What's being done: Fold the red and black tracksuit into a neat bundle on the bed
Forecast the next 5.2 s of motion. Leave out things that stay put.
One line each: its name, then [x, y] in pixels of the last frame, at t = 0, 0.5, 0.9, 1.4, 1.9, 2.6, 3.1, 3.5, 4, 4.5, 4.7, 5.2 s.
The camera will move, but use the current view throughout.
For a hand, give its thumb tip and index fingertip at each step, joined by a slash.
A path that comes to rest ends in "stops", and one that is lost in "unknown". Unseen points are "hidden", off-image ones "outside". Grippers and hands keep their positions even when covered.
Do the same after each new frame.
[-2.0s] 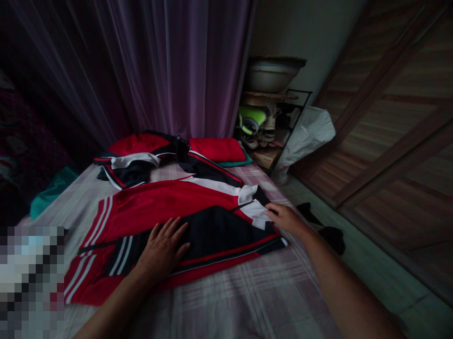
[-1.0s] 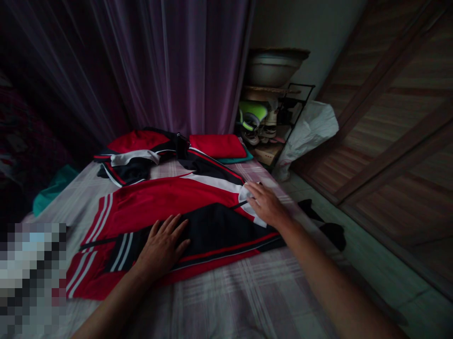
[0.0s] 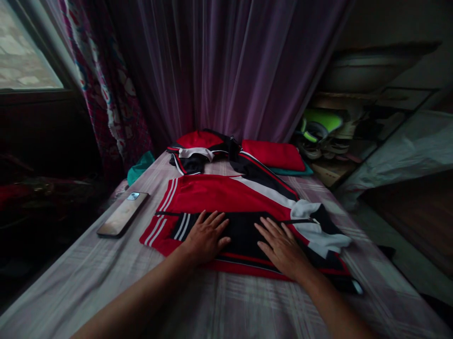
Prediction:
red and black tracksuit jacket: [237, 219] [235, 219] [231, 219] [234, 224] [234, 223] [235, 231] [229, 229] [230, 227] [231, 226] [227, 226] stops
left hand: [231, 237]/[230, 220] [186, 227]/[188, 211] [186, 226]/[188, 212] [175, 257]/[185, 243] [164, 240]/[181, 238] [190, 206]/[191, 208] [219, 200]/[221, 193] [219, 201]/[220, 193] [222, 201]/[215, 186] [202, 185]/[203, 182] [189, 183]/[192, 177] [188, 183]/[188, 183]
right hand: [259, 240]/[253, 224] [258, 240]/[252, 224] [258, 239]/[253, 223] [306, 280]/[289, 264] [318, 270]/[299, 269] [281, 184]/[277, 178] [272, 178]/[273, 178] [241, 181]/[240, 178] [239, 179]/[237, 178] [249, 174]/[246, 173] [261, 164]/[263, 160] [263, 155]/[262, 159]

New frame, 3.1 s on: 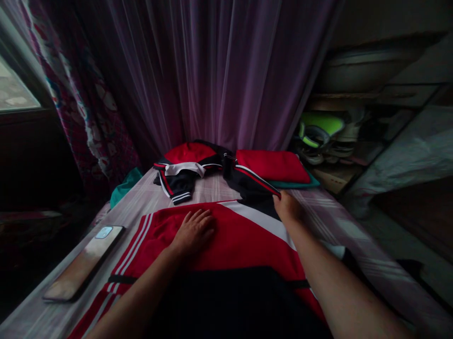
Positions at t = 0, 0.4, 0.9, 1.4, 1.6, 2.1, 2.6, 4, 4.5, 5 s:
red and black tracksuit jacket: [226, 266] [227, 265] [228, 263] [224, 264] [222, 265] [221, 264] [223, 299] [235, 304] [235, 316] [235, 288]
left hand: [212, 229]/[215, 218] [213, 229]/[214, 218] [216, 229]/[208, 209] [191, 211]/[193, 205] [176, 209]/[180, 200] [175, 210]/[176, 208] [154, 234]/[167, 235] [226, 231]/[230, 235] [187, 308]/[181, 302] [173, 231]/[177, 223]
right hand: [274, 195]/[275, 194] [238, 201]/[236, 198] [235, 200]/[234, 198] [247, 193]/[243, 191] [260, 179]/[261, 174] [261, 171]/[260, 175] [307, 277]/[299, 272] [292, 315]/[294, 317] [304, 311]/[293, 308] [293, 235]/[298, 234]

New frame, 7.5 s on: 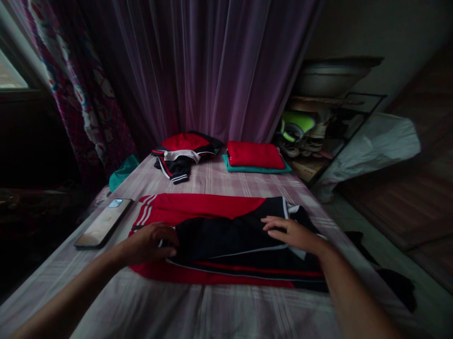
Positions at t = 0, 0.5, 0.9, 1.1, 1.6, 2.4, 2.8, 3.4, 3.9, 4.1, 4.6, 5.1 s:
red and black tracksuit jacket: [226, 237] [230, 238] [230, 239] [228, 239] [229, 242] [224, 237] [214, 238] [217, 239] [222, 238] [220, 240] [224, 237] [228, 234]
left hand: [177, 252]/[177, 249] [171, 248]/[175, 249] [176, 255]/[181, 240] [175, 252]/[180, 243] [157, 225]/[152, 222] [168, 197]/[168, 190] [190, 208]/[187, 195] [193, 208]/[188, 195] [194, 208]/[189, 196] [194, 208]/[189, 196] [180, 204]/[176, 193] unknown
right hand: [267, 232]/[261, 231] [285, 237]/[279, 240] [283, 216]/[280, 219] [282, 214]/[279, 216] [284, 229]/[277, 223] [251, 196]/[246, 190] [219, 211]/[221, 200] [241, 200]/[242, 184] [239, 208]/[242, 198] [234, 206]/[236, 194] [236, 220]/[237, 209] [244, 221]/[246, 209]

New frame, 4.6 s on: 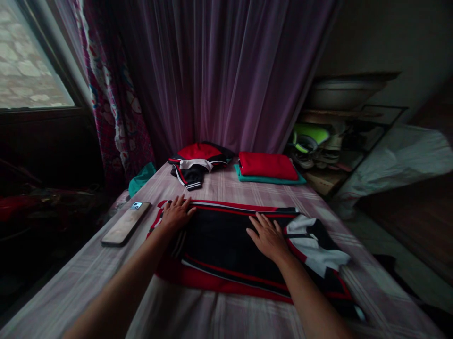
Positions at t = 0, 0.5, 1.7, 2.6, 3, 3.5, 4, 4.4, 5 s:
red and black tracksuit jacket: [237, 245] [241, 242] [243, 241] [245, 241] [245, 243] [246, 242] [244, 241] stops
right hand: [249, 228]/[249, 217] [258, 230]/[259, 218] [263, 232]/[264, 222] [263, 232]/[263, 222] [263, 232]/[263, 222] [263, 232]/[263, 222] [263, 231]/[263, 222] [264, 232]/[264, 222] [261, 235]/[260, 224]

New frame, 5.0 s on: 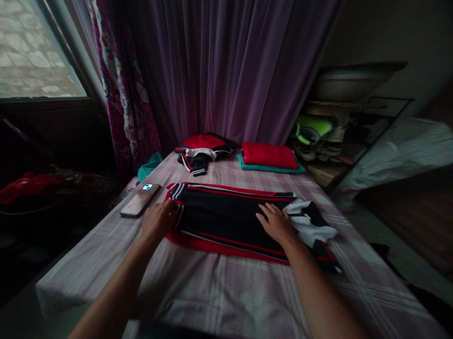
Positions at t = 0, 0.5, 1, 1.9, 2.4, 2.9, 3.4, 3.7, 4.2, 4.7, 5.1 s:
red and black tracksuit jacket: [241, 219] [240, 220] [235, 222] [230, 222] [240, 223] stops
left hand: [175, 211]/[175, 208] [170, 208]/[171, 204] [203, 192]/[200, 182] [203, 197]/[199, 187] [219, 201]/[216, 193] [202, 205]/[200, 196] [175, 203]/[177, 197] [176, 204]/[177, 199] [176, 204]/[177, 199] [175, 204]/[177, 199] [173, 204]/[170, 199]
right hand: [258, 215]/[257, 206] [258, 215]/[257, 207] [222, 198]/[224, 188] [228, 214]/[228, 203] [255, 219]/[253, 207] [255, 219]/[253, 208] [255, 219]/[254, 209] [260, 215]/[258, 203] [260, 219]/[258, 210] stops

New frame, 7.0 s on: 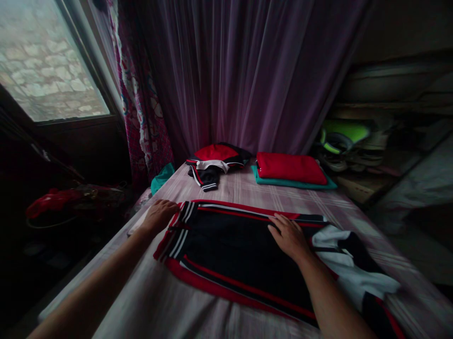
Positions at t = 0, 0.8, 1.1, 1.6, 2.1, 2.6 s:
left hand: [176, 211]/[182, 213] [204, 213]/[201, 203] [199, 203]/[199, 202] [192, 205]/[187, 205] [193, 203]/[189, 194] [205, 216]/[203, 203]
right hand: [271, 226]/[267, 218] [271, 226]/[268, 218] [274, 225]/[272, 216] [283, 224]/[280, 215] [283, 223]/[279, 216] [282, 220]/[286, 209]

